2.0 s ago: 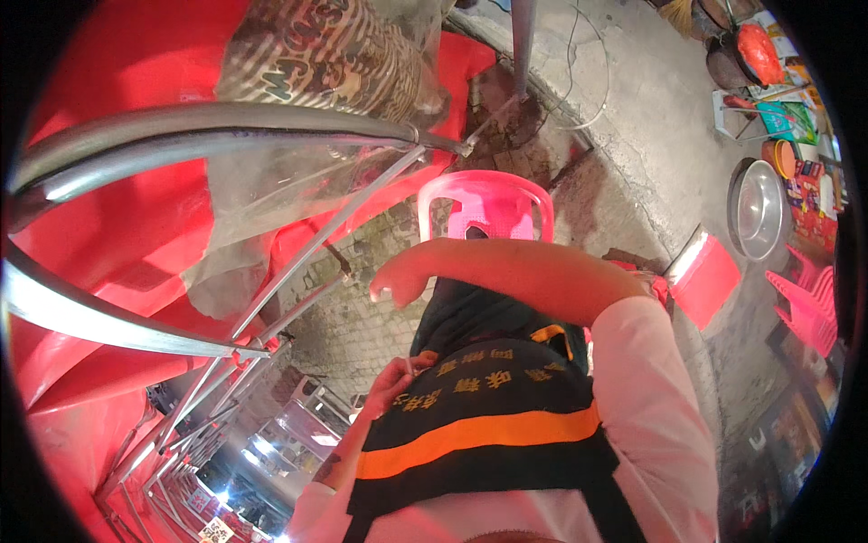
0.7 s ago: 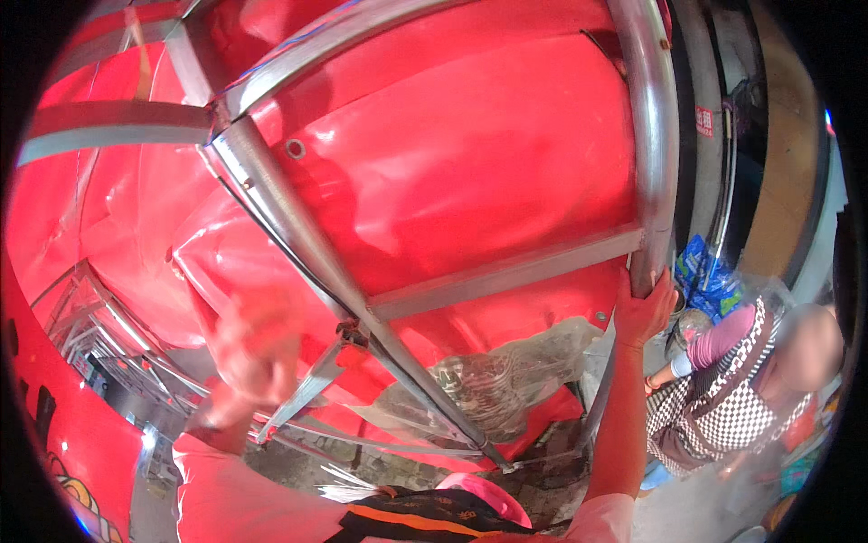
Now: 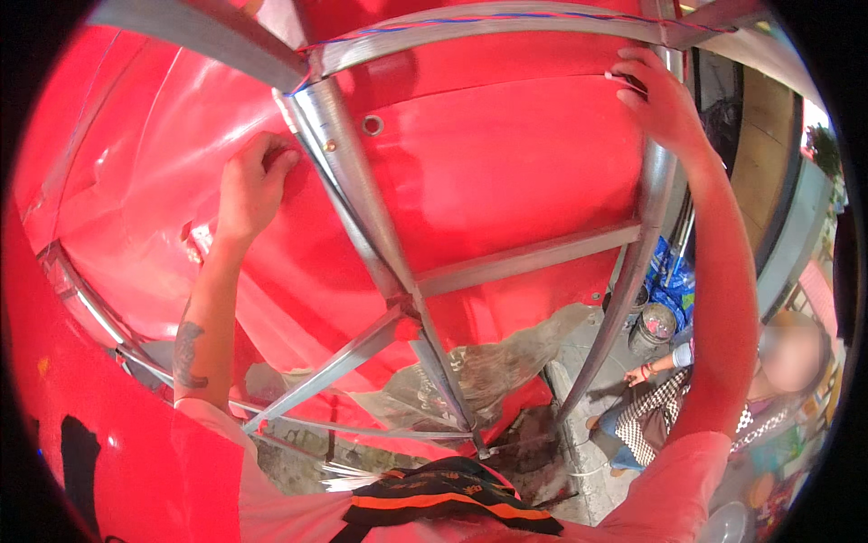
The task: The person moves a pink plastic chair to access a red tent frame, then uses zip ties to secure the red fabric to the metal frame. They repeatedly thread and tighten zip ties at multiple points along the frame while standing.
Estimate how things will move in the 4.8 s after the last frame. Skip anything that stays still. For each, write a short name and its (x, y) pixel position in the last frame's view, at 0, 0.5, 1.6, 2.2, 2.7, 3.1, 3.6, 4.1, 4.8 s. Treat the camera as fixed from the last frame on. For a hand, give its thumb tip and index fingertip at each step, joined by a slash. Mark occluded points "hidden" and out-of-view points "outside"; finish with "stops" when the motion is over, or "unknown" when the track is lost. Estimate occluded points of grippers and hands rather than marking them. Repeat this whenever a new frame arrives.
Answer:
red tarp with clear window panel: (441, 238) (441, 243) (459, 235) (472, 241) (453, 232) (448, 232) (446, 235) (440, 248) (455, 260)
left hand: (289, 155)/(285, 147) (272, 126)/(269, 120) (293, 119)/(296, 112) (292, 147)/(293, 138) (303, 152)/(304, 117) (303, 154)/(309, 125) (317, 147)/(326, 130) (331, 134)/(345, 121) (316, 148)/(315, 124)
right hand: (631, 89)/(618, 56) (613, 81)/(619, 62) (686, 103)/(673, 101) (634, 106)/(666, 102) (673, 102)/(638, 107) (660, 121)/(645, 126) (657, 119)/(644, 128) (671, 127)/(661, 135) (698, 135)/(686, 139)

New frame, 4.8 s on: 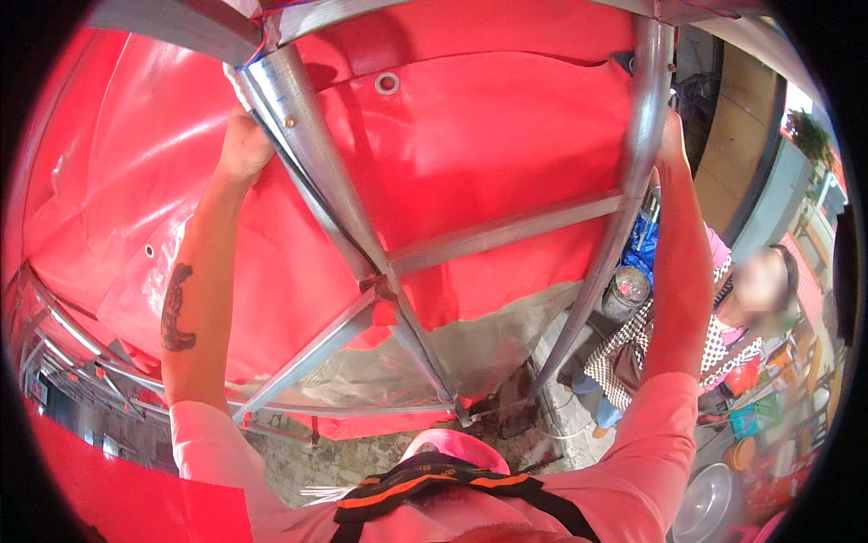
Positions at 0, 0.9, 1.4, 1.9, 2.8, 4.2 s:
red tarp with clear window panel: (420, 217) (443, 258) (446, 255) (445, 229) (514, 259) (485, 278)
white zip tie: hidden hidden (710, 75) (710, 74) (690, 76) (684, 54)
left hand: (291, 116)/(290, 95) (224, 93)/(227, 91) (224, 104)/(229, 107) (203, 117)/(208, 100) (696, 70)/(686, 65) (593, 37)/(597, 43)
right hand: (652, 97)/(639, 101) (724, 102)/(715, 109) (708, 77)/(706, 86) (705, 75)/(700, 82) (683, 82)/(686, 86) (691, 88)/(686, 84)

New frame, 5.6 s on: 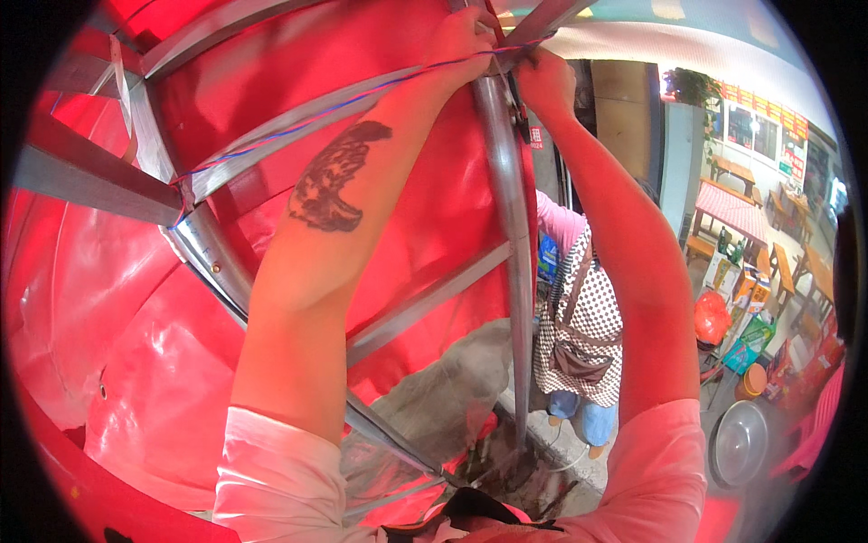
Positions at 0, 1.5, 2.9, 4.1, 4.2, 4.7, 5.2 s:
red tarp with clear window panel: (407, 285) (405, 265) (395, 278) (401, 276) stops
white zip tie: (505, 75) (487, 75) (489, 80) stops
left hand: (492, 36)/(495, 25) (477, 39)/(491, 30) (474, 37)/(472, 31) (471, 42)/(474, 35) stops
right hand: (523, 58)/(521, 52) (516, 55)/(514, 56) (510, 55)/(507, 55) (510, 56)/(505, 52) stops

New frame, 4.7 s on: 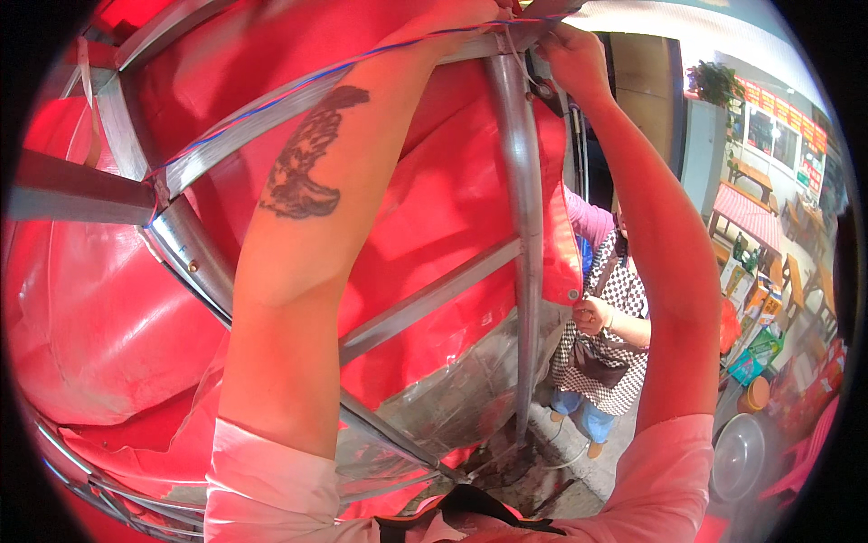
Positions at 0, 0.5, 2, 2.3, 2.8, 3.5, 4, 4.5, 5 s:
red tarp with clear window panel: (414, 271) (412, 273) (419, 243) (418, 245) (420, 239) (412, 243) (417, 247) (410, 253) (405, 269)
left hand: (507, 14)/(510, 8) (508, 13)/(511, 8) (514, 19)/(511, 11) (509, 17)/(509, 12) (513, 18)/(510, 11) (512, 20)/(511, 13) (513, 20)/(510, 12) (513, 18)/(513, 9) (495, 27)/(502, 19)
right hand: (543, 32)/(537, 29) (541, 32)/(533, 31) (545, 37)/(533, 36) (543, 37)/(530, 32) (544, 36)/(530, 37) (542, 33)/(529, 36) (544, 36)/(531, 38) (547, 38)/(536, 34) (567, 62)/(561, 57)

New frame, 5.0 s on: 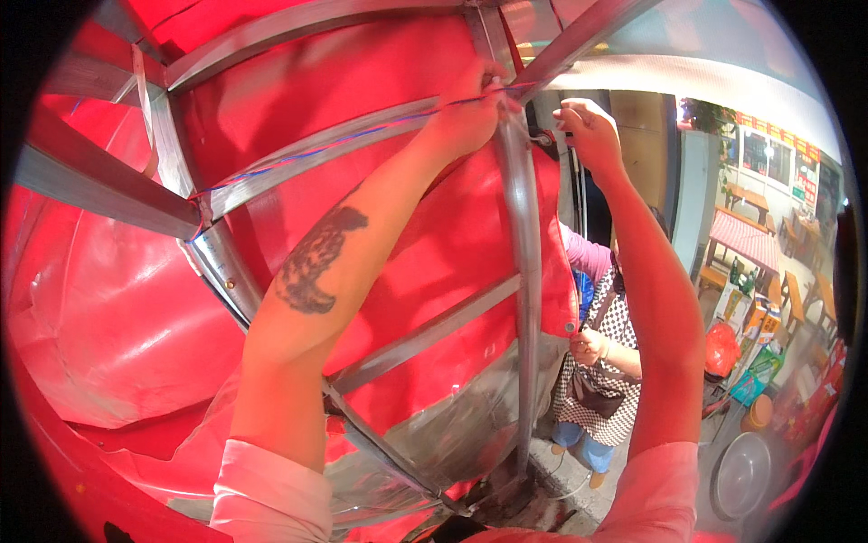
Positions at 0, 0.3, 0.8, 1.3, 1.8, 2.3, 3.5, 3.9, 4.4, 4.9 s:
red tarp with clear window panel: (420, 299) (412, 306) (420, 314) (420, 362) (426, 360) (421, 304) (422, 302) (426, 300) stops
white zip tie: (515, 125) (520, 214) (534, 166) (549, 219) (553, 188) (516, 128) (546, 112) (529, 110) (520, 106) (516, 106)
left hand: (501, 84)/(507, 75) (476, 125)/(488, 123) (485, 145)/(486, 146) (516, 291)/(522, 280) (537, 276)/(542, 266) (482, 121)/(479, 112) (492, 98)/(486, 94) (492, 72)/(487, 67) (500, 74)/(503, 59) (509, 61)/(507, 56)
right hand: (564, 111)/(558, 105) (556, 122)/(557, 114) (594, 183)/(579, 188) (554, 164)/(548, 164) (548, 166)/(541, 173) (569, 111)/(570, 127) (575, 111)/(575, 106) (566, 98)/(567, 91) (550, 75)/(548, 76) (550, 86)/(543, 81)

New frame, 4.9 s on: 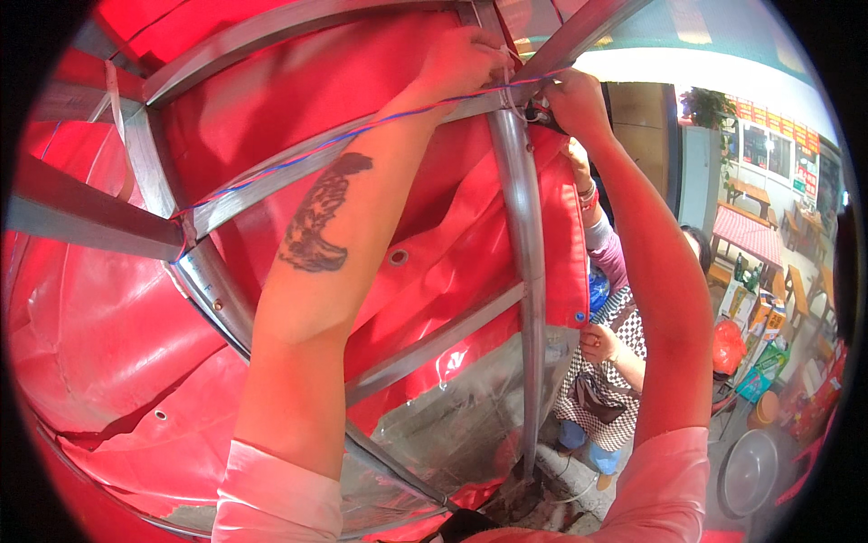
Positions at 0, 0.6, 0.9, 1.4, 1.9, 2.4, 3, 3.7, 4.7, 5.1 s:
white zip tie: (513, 106) (511, 108) (512, 108) (510, 110) (514, 115) (519, 100) (522, 94) (518, 104) (552, 90) (523, 112)
left hand: (504, 59)/(502, 54) (504, 62)/(508, 56) (503, 59)/(508, 54) (508, 66)/(511, 60) (516, 58)/(515, 52) (525, 50)/(524, 45) (497, 35)/(495, 34) (526, 61)/(522, 50) (518, 67)/(517, 58) (505, 57)/(515, 53)
right hand: (548, 85)/(541, 80) (549, 84)/(543, 83) (549, 84)/(544, 82) (543, 83)/(537, 78) (543, 79)/(534, 69) (539, 53)/(526, 42) (539, 55)/(526, 52) (540, 86)/(533, 76) (567, 111)/(569, 110) (598, 141)/(599, 137)

